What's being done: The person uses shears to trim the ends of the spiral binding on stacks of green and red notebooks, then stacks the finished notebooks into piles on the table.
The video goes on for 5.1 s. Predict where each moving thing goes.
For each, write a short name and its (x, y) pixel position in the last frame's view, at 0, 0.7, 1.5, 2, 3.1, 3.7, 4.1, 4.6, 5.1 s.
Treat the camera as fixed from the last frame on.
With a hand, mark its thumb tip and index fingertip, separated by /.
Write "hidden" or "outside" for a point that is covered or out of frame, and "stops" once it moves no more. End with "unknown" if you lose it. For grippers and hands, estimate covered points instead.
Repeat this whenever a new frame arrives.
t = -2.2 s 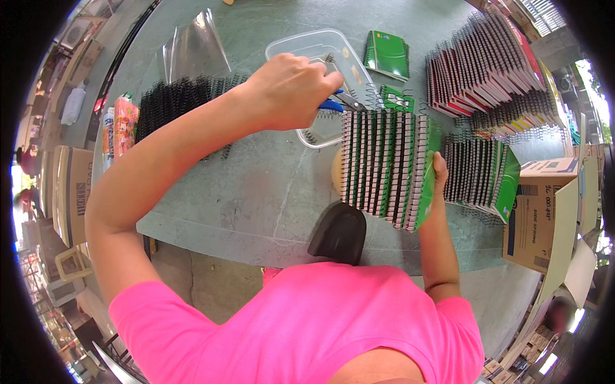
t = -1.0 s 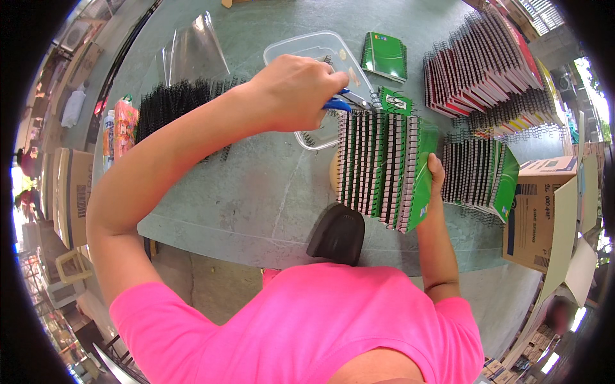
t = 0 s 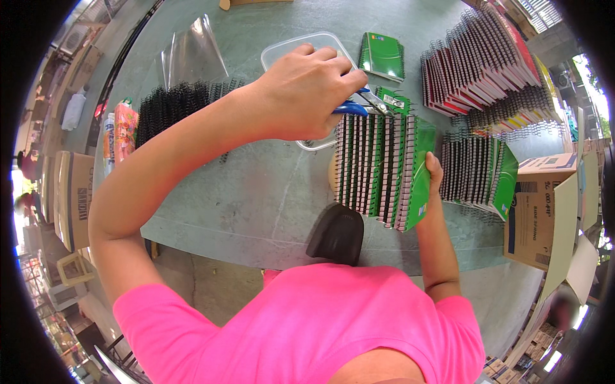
blue-handled cutting pliers: (359, 102) (371, 100) (339, 78) (412, 130) (324, 101) (362, 179) (357, 150) (361, 177) (368, 152)
stack of green spiral notebooks: (382, 169) (382, 168) (396, 176) (415, 208) hidden hidden hidden hidden hidden
left hand: (331, 102)/(348, 85) (339, 105)/(362, 81) (345, 114)/(339, 94) (403, 157)/(403, 137) (330, 108)/(320, 95) (372, 159)/(377, 196) (367, 159)/(353, 155) (379, 156)/(371, 192) (376, 160)/(345, 157)
right hand: (430, 155)/(392, 141) (429, 155)/(388, 142) (448, 167)/(412, 146) (454, 206)/(418, 176) unknown

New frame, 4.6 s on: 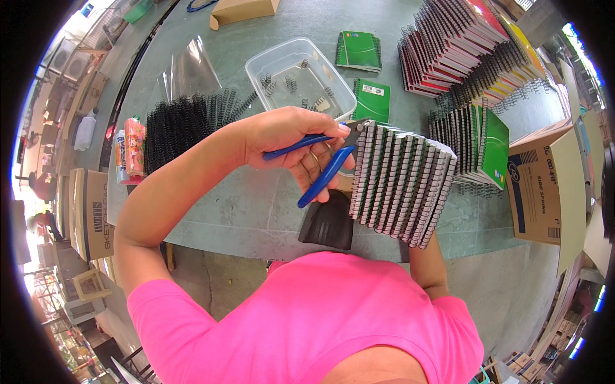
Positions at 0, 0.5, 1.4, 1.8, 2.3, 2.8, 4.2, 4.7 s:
blue-handled cutting pliers: (329, 152) (336, 131) (351, 135) (345, 161) (348, 163) (351, 164) (374, 142) (378, 178)
left hand: (340, 129)/(343, 167) (342, 135)/(318, 139) (350, 145)/(329, 127) (364, 146)/(346, 173) (370, 139)/(351, 171) (370, 143)/(349, 173) (380, 154)/(350, 141) (395, 154)/(376, 191)

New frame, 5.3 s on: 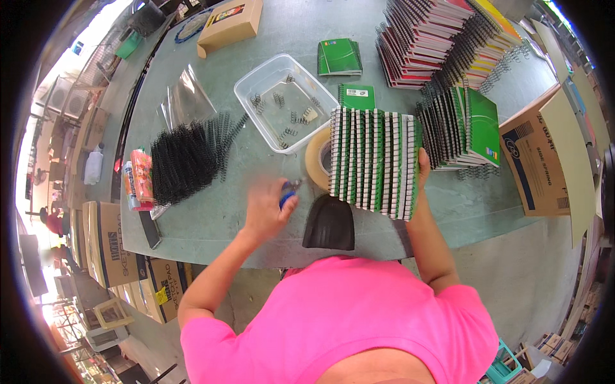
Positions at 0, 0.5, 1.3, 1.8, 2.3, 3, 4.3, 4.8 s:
stack of green spiral notebooks: (375, 161) (343, 65) (344, 41) (345, 44) stops
green notebook with barcode label: (357, 97) (357, 97) (357, 97) (357, 97) (357, 97) (377, 103) (343, 25) (343, 28)
left hand: (295, 200)/(283, 181) (310, 22)/(323, 39) (319, 21)/(339, 32) (310, 21)/(340, 33) (307, 20)/(343, 30) (318, 35)/(321, 31) (324, 18)/(320, 19) (328, 20)/(321, 23)
right hand: (423, 149)/(389, 136) (374, 47)/(354, 52) (346, 17)/(341, 30) (352, 26)/(346, 35) (370, 28)/(355, 37) (355, 100)/(368, 90) (367, 27)/(368, 28) (360, 34)/(365, 24)

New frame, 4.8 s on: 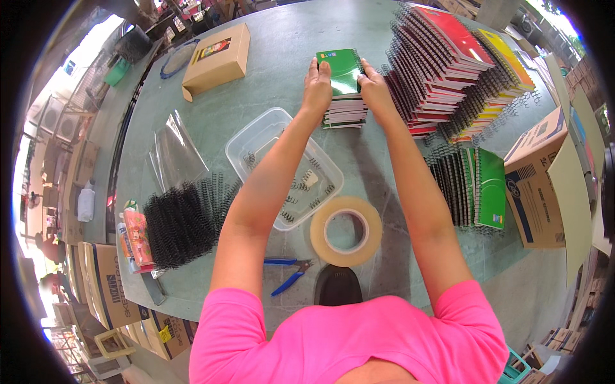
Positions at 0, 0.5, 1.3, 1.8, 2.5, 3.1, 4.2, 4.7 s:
stack of green spiral notebooks: (470, 188) (470, 188) (478, 192) (478, 194) (471, 214) (414, 236) (506, 243) (500, 235)
single green spiral notebook: hidden hidden hidden hidden hidden hidden (475, 190) (461, 198)
left hand: (322, 62)/(313, 62) (439, 152)/(431, 150) (480, 163)/(476, 172) (483, 168)/(479, 173) (494, 202)/(436, 148) (440, 234)/(377, 153) (468, 173)/(463, 180) (460, 173)/(454, 158)
right hand: (358, 76)/(362, 62) (534, 195)/(521, 176) (495, 168)/(476, 171) (498, 171)/(477, 176) (502, 204)/(471, 187) (457, 212)/(419, 197) (509, 235)/(495, 213) (501, 225)/(489, 206)

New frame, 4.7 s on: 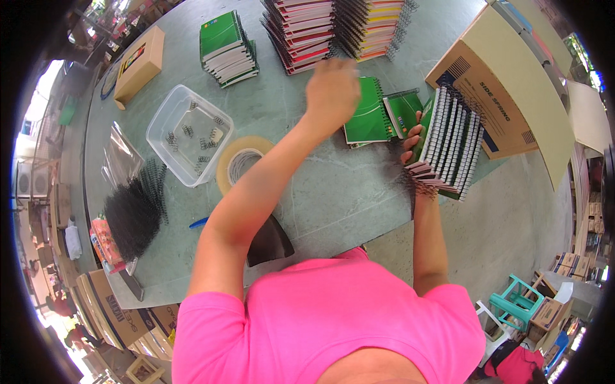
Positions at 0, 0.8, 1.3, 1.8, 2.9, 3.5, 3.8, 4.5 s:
blue-handled cutting pliers: (199, 223) (214, 223) (224, 223) (161, 147) (173, 144) (175, 144) (183, 146) (186, 141)
stack of green spiral notebooks: (446, 144) (450, 144) (298, 126) (261, 118) (257, 132) stops
left hand: (363, 84)/(352, 71) (407, 73)/(404, 75) (219, 234)/(213, 207) (167, 164)/(158, 155) (170, 163)/(163, 138) (171, 164)/(164, 143) (177, 165)/(172, 144) (177, 158)/(175, 140)
right hand: (445, 133)/(420, 114) (449, 135)/(410, 111) (331, 100)/(285, 101) (279, 75)/(251, 90) (271, 90)/(245, 101) (275, 90)/(251, 100) (269, 94)/(245, 104) (274, 94)/(251, 105)

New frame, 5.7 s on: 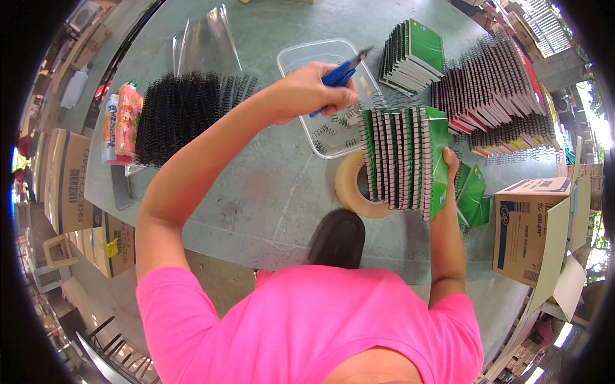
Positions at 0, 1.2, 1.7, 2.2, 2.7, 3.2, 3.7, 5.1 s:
blue-handled cutting pliers: (339, 76) (339, 87) (339, 101) (341, 102) (341, 95) (352, 102) (358, 99) (367, 98)
left hand: (352, 101)/(344, 100) (357, 86)/(359, 98) (330, 111)/(330, 88) (326, 109)/(334, 85) (320, 104)/(333, 80) (327, 107)/(340, 89) (331, 103)/(349, 81) (338, 100)/(355, 83)

